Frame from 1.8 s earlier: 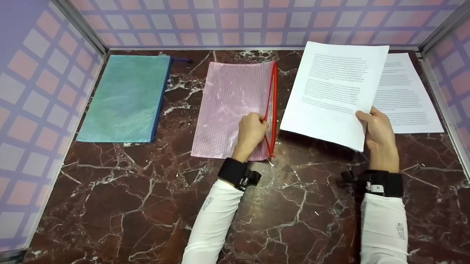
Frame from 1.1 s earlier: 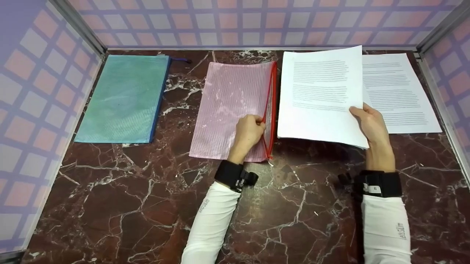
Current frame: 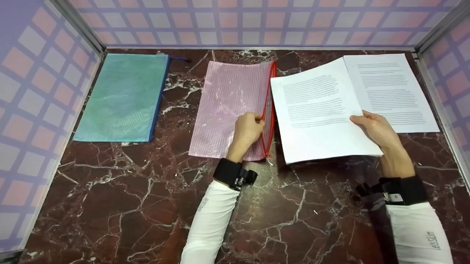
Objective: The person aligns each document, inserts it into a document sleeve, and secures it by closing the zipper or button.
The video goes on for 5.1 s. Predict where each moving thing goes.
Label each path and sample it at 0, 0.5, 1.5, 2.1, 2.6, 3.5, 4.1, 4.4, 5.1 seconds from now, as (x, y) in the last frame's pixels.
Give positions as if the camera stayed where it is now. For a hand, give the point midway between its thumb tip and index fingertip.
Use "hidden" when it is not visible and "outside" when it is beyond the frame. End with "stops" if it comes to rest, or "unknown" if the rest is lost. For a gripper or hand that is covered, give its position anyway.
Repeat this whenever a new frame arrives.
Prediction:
printed paper document: (321, 111) (314, 112) (307, 104) (307, 103) (304, 101) (305, 103) (290, 106) (284, 108) (282, 110)
right hand: (346, 111) (340, 109) (333, 103) (332, 101) (329, 101) (328, 102) (313, 104) (306, 106) (313, 108)

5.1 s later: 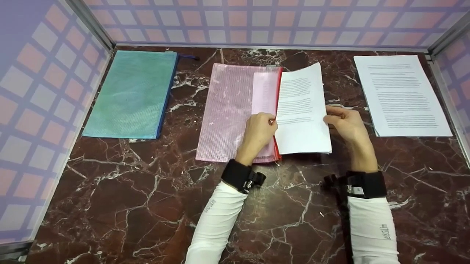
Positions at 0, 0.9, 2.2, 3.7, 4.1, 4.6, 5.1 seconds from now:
printed paper document: (289, 111) (269, 110) (251, 110) (244, 111) stops
left hand: (273, 118) (274, 118) (276, 116) (278, 116) (281, 121) (284, 144) (280, 157)
right hand: (322, 109) (302, 111) (283, 114) (281, 114) (296, 109) (300, 108) (301, 108)

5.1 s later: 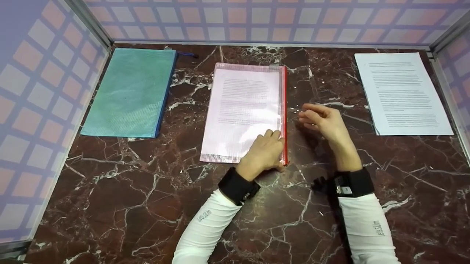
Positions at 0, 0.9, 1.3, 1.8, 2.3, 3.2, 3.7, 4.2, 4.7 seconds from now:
printed paper document: (243, 109) (243, 108) (242, 103) (242, 101) (243, 101) (243, 101) (243, 101) (245, 101) (254, 102)
pink mesh sleeve with red zipper: (245, 111) (245, 110) (245, 103) (244, 101) (245, 102) (245, 101) (245, 102) (247, 102) (256, 103)
left hand: (279, 156) (276, 148) (275, 130) (275, 115) (276, 117) (278, 119) (279, 119) (281, 121) (284, 121)
right hand: (301, 106) (301, 106) (300, 106) (296, 108) (285, 115) (281, 121) (285, 118) (288, 116) (295, 114)

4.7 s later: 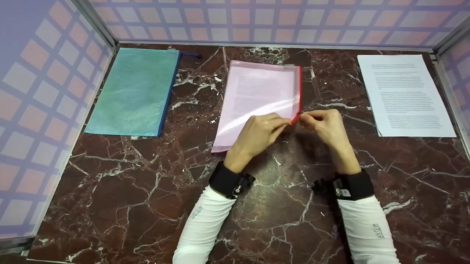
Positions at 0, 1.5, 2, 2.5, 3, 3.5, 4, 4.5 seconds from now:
printed paper document: (256, 102) (276, 90) (276, 89) (274, 89) (272, 89) (272, 88) (274, 87) (281, 87)
pink mesh sleeve with red zipper: (258, 103) (278, 92) (277, 91) (274, 91) (273, 90) (273, 90) (275, 89) (282, 89)
left hand: (286, 121) (254, 106) (243, 102) (231, 98) (222, 97) (221, 97) (229, 97) (254, 104)
right hand: (297, 114) (308, 111) (312, 111) (322, 109) (333, 108) (338, 104) (335, 104) (317, 106)

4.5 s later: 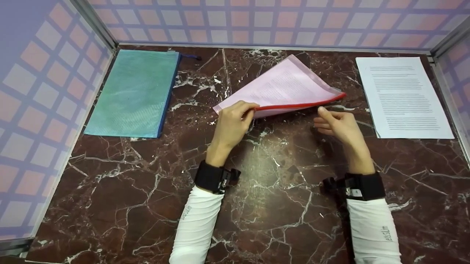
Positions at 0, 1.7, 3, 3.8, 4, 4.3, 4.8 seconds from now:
printed paper document: (280, 89) (292, 101) (303, 92) (302, 110) stops
pink mesh sleeve with red zipper: (281, 90) (294, 101) (304, 93) (304, 111) stops
right hand: (316, 108) (308, 110) (328, 106) (332, 116) (333, 114) (324, 120) (305, 139)

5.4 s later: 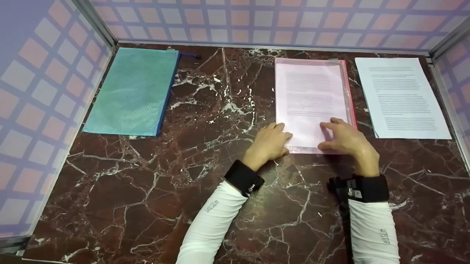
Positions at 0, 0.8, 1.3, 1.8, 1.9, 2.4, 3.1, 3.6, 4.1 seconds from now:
printed paper document: (311, 105) (319, 100) stops
pink mesh sleeve with red zipper: (314, 105) (322, 101) stops
teal mesh sleeve with blue zipper: (134, 91) (134, 91) (134, 91) (134, 91) (134, 91) (134, 91) (134, 90) (140, 92) (168, 95)
left hand: (287, 143) (296, 136) (296, 133) (288, 133) (281, 131) (227, 119) (163, 114) (169, 117) (200, 123)
right hand: (317, 132) (323, 125) (324, 123) (323, 122) (321, 121) (306, 114) (299, 117) (295, 117) (287, 120)

